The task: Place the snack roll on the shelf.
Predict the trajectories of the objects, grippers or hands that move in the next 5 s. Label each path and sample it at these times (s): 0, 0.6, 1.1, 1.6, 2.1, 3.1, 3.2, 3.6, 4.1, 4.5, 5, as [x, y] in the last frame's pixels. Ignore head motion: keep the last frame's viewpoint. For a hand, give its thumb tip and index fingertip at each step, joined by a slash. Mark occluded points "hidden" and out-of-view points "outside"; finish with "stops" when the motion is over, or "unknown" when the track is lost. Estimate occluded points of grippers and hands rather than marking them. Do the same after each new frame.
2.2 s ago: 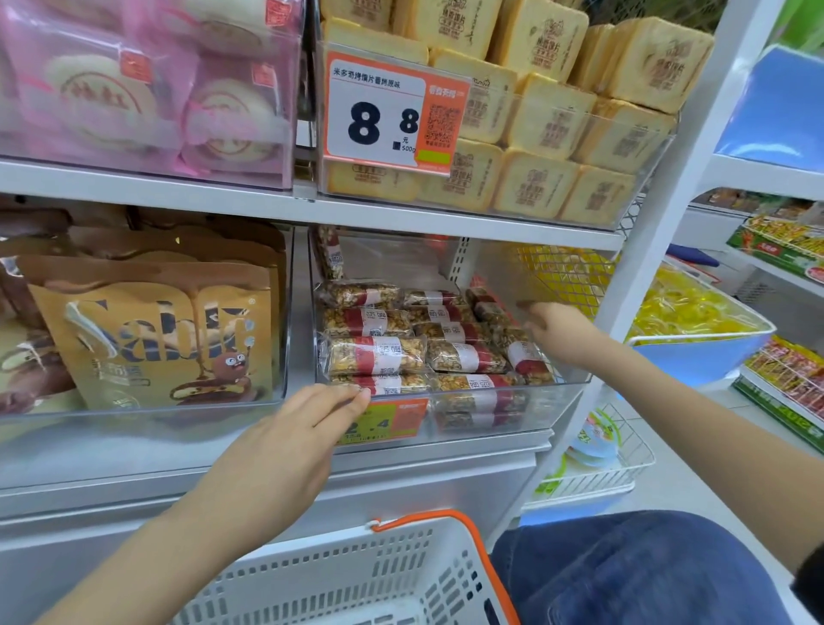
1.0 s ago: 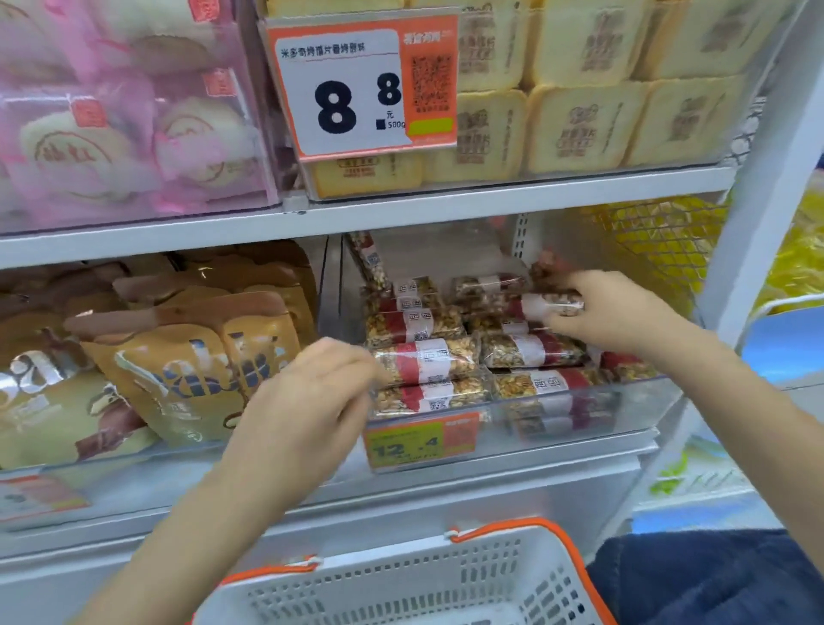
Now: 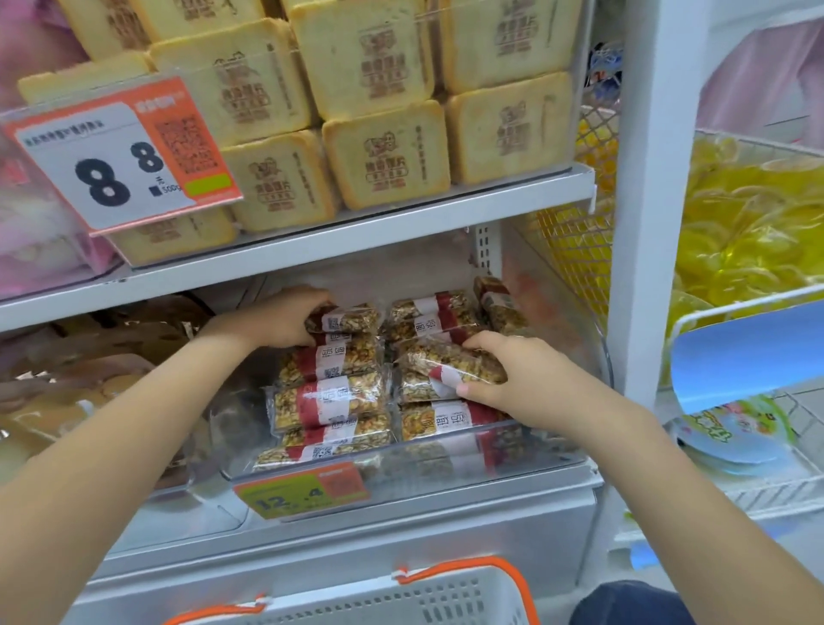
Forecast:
nut snack roll with red and white label: [451, 365] [451, 362] [449, 352] [414, 341] [397, 329] [340, 300] stops
nut snack roll with red and white label: [342, 320] [344, 302] [345, 308] [333, 325] stops
nut snack roll with red and white label: [328, 401] [328, 401] [328, 401] [328, 401] [328, 401] [328, 401] [328, 401] [321, 406] [313, 392] [278, 420] [278, 420]
left hand: [321, 342]/[337, 309] [327, 320]/[322, 291] [307, 314]/[320, 297] [390, 378]/[402, 308] [369, 348]/[360, 297] [314, 345]/[327, 325] [316, 378]/[332, 347] [309, 370]/[313, 351] [283, 393]/[316, 384] [302, 451]/[310, 439] [287, 454]/[306, 439]
right hand: [448, 378]/[459, 335] [442, 375]/[456, 334] [443, 363]/[446, 323] [419, 367]/[415, 303] [413, 331]/[416, 290] [452, 296]/[456, 273] [444, 302]/[446, 281] [346, 421]/[332, 380] [346, 394]/[330, 356] [327, 448]/[339, 450] [302, 431]/[335, 454]

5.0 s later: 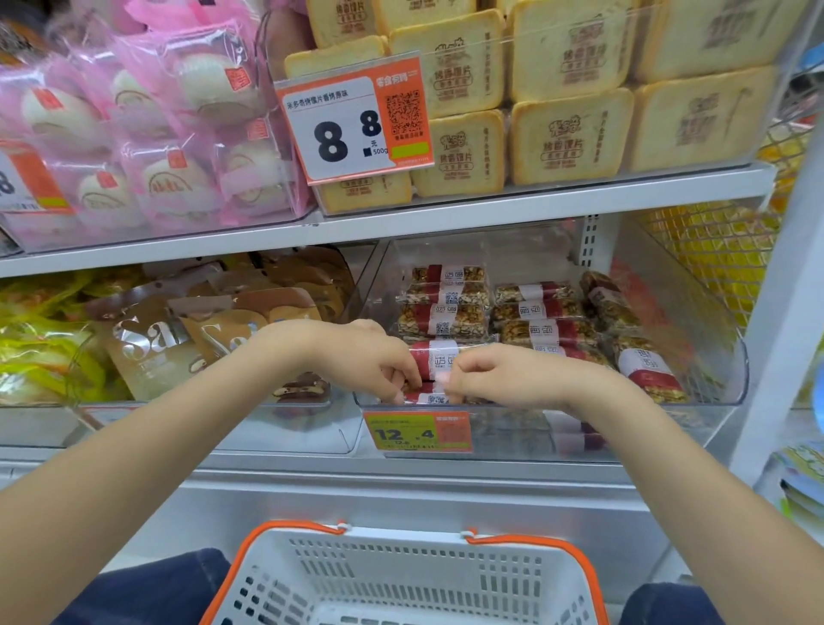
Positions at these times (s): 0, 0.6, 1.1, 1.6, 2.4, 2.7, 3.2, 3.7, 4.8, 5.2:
nut snack roll with red and white label: [433, 393] [436, 393] [435, 395] [433, 385] [437, 374] [441, 372] [434, 375] [447, 377] stops
left hand: [408, 395]/[418, 388] [415, 393]/[425, 383] [406, 403]/[417, 387] [414, 397]/[432, 359] [417, 379]/[418, 349] [422, 371]/[415, 344] [443, 314]/[440, 296] [460, 307]/[437, 284] [468, 335]/[467, 308] [467, 334]/[466, 309]
right hand: [431, 375]/[453, 401] [426, 407]/[463, 423] [434, 420]/[454, 395] [431, 387]/[454, 386] [440, 355]/[447, 329] [465, 344]/[463, 322] [444, 371]/[437, 331] [523, 324]/[535, 290] [542, 424]/[548, 402] [549, 399]/[538, 380]

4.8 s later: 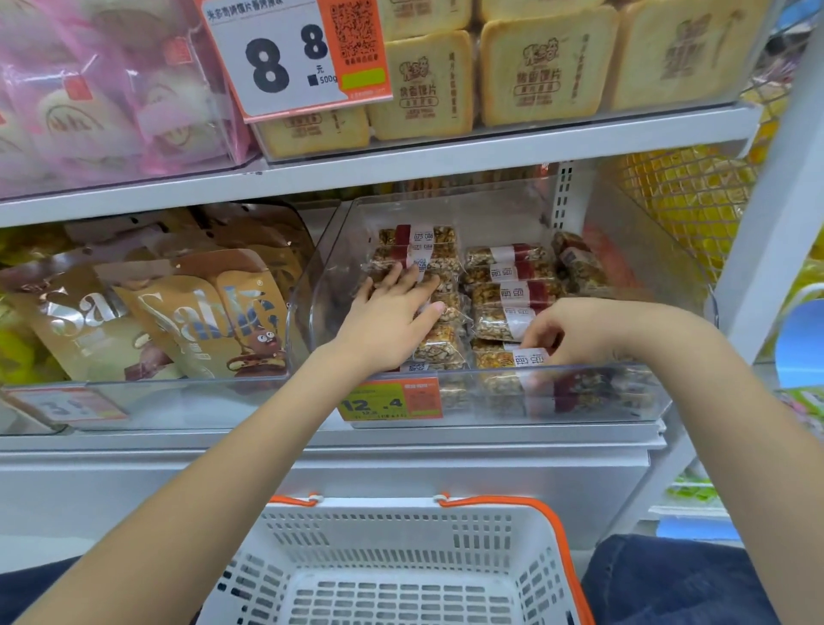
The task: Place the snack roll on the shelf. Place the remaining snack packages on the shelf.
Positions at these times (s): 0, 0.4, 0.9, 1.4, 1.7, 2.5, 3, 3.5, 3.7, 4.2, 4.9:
brown Sablé cookie pouch: [206, 318] [206, 318] [206, 318] [206, 318] [206, 318] [206, 318] [206, 318] [206, 318] [206, 318] [206, 318] [264, 318]
brown Sablé cookie pouch: [84, 322] [84, 322] [84, 322] [84, 322] [84, 322] [84, 322] [84, 322] [84, 322] [84, 322] [84, 322] [151, 317]
left hand: [438, 299]/[437, 272] [437, 299]/[436, 273] [438, 305]/[436, 275] [441, 294]/[436, 265] [451, 295]/[431, 263] [508, 273]/[506, 266] [441, 253]/[420, 224] [430, 263]/[405, 232] [351, 330]/[357, 273] [66, 344]/[48, 308] [152, 257]/[138, 228]
right hand: [513, 388]/[520, 366] [521, 363]/[510, 344] [499, 346]/[494, 298] [491, 321]/[499, 260] [477, 337]/[490, 284] [543, 273]/[563, 224] [509, 301]/[513, 258] [502, 306]/[493, 263] [441, 296]/[424, 238] [154, 329]/[137, 272] [161, 277]/[187, 209]

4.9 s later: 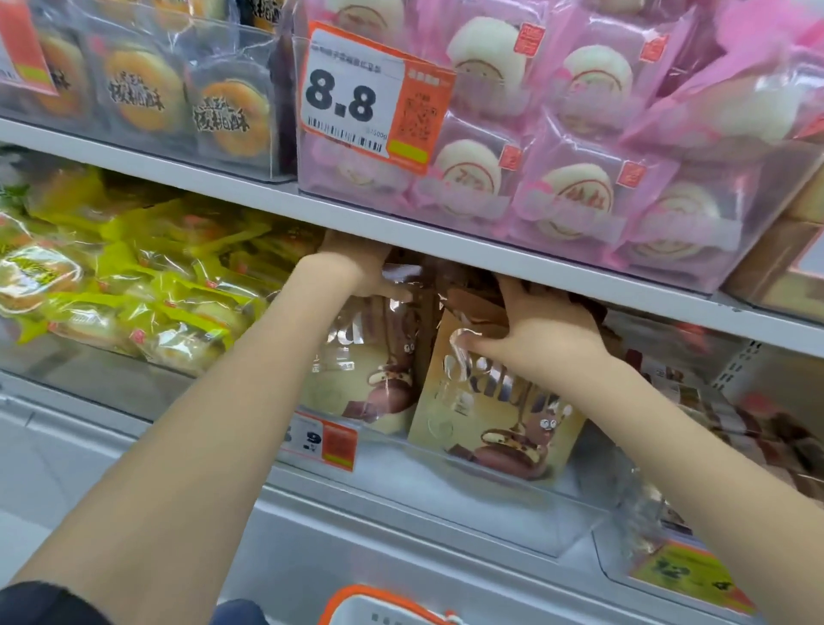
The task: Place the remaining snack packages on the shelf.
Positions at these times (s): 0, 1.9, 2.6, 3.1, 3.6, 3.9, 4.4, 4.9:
brown Sablé cookie pouch: [505, 399] [539, 475] [537, 472] [535, 476] [542, 472] [536, 475] [544, 474] [549, 473]
brown Sablé cookie pouch: [367, 348] [295, 409] [297, 409] [298, 426] [305, 416] [307, 415] stops
brown Sablé cookie pouch: hidden [368, 359] [369, 357] [388, 341] [384, 321] [380, 345] [382, 318] [412, 315]
brown Sablé cookie pouch: hidden [496, 403] [512, 402] [523, 404] [505, 403] [506, 411] stops
left hand: [410, 293]/[388, 254] [438, 412]/[462, 402] [432, 436]/[479, 408] [429, 502]/[471, 464] [429, 421]/[465, 401] [426, 420]/[464, 403] [432, 419]/[467, 404] [424, 425]/[462, 400]
right hand: [455, 330]/[490, 268] [440, 324]/[450, 314] [392, 357]/[358, 323] [395, 371]/[406, 364] [356, 265]/[361, 299] [398, 380]/[399, 355] [363, 301]/[370, 298] [449, 303]/[453, 290]

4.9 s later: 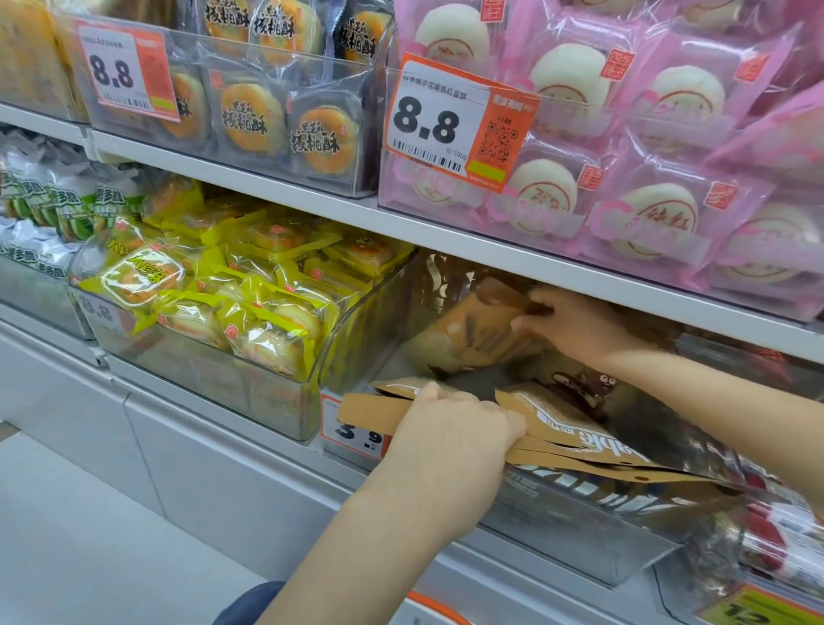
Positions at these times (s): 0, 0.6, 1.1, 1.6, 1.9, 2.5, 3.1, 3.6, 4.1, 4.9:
brown Sablé cookie pouch: [612, 500] [604, 502] [604, 502] [605, 498] [599, 491] stops
brown Sablé cookie pouch: [373, 415] [372, 415] [374, 415] [367, 406] [432, 421] [442, 421] [435, 391] [446, 358] [452, 357] [450, 353]
brown Sablé cookie pouch: [470, 329] [457, 318] [463, 315] [470, 319] [470, 319] hidden hidden hidden hidden hidden
brown Sablé cookie pouch: [402, 388] [384, 396] [400, 395] [458, 410] [489, 407] [460, 343] [512, 303] stops
brown Sablé cookie pouch: [573, 429] [564, 432] [568, 429] [626, 452] [626, 452] [626, 452] [580, 412] [663, 416] [620, 422] [622, 370]
left hand: [483, 439]/[523, 417] [484, 435]/[521, 420] [493, 430]/[527, 412] [482, 451]/[490, 450] [430, 432]/[416, 445] [421, 386]/[442, 393] [382, 355]/[394, 342] [392, 311]/[405, 296] [401, 322]/[432, 263] [541, 435]/[538, 450]
right hand: [508, 318]/[511, 306] [485, 305]/[516, 274] [507, 336]/[523, 326] [470, 396]/[452, 400] [517, 433]/[459, 391] [491, 313]/[502, 328] [524, 421]/[522, 372] [568, 385]/[581, 393] [605, 439]/[577, 418] [639, 377]/[629, 343]

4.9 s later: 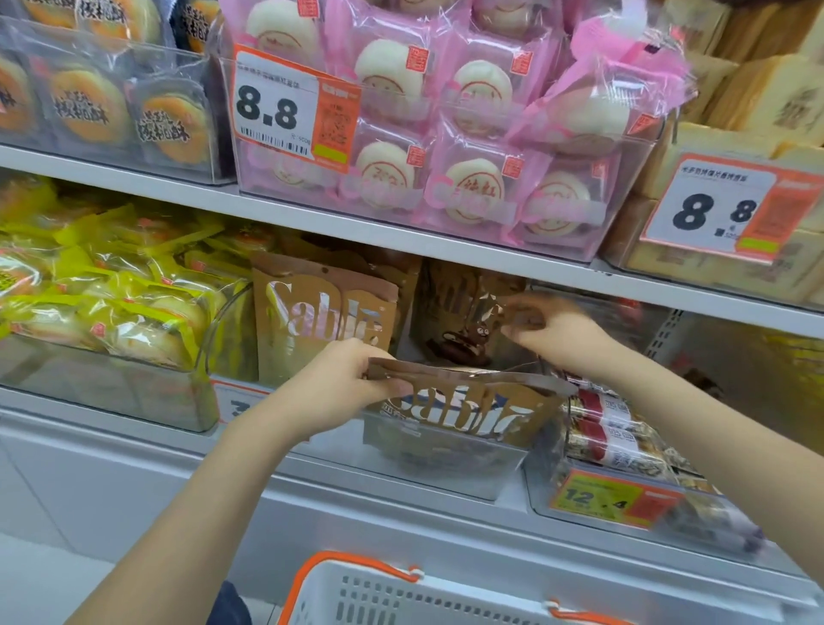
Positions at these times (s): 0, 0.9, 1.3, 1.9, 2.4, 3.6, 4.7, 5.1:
brown Sablé cookie pouch: [457, 419] [453, 419] [456, 423] [457, 423] [458, 426] [455, 416] [441, 389] [448, 368]
brown Sablé cookie pouch: hidden [465, 372] [473, 370] [462, 315] [465, 318] [465, 292] hidden hidden
brown Sablé cookie pouch: hidden hidden hidden hidden hidden [452, 335] [459, 312] [460, 294]
left hand: [414, 383]/[413, 396] [413, 388]/[413, 393] [412, 393]/[436, 379] [407, 387]/[427, 371] [407, 390]/[428, 374] [418, 403]/[427, 374] [395, 360]/[393, 368] [391, 350]/[381, 361]
right hand: [499, 326]/[493, 299] [503, 291]/[513, 280] [526, 388]/[495, 361] [509, 277]/[519, 272] [505, 284]/[513, 281] [487, 330]/[476, 321] [487, 305]/[496, 274] [526, 354]/[527, 315]

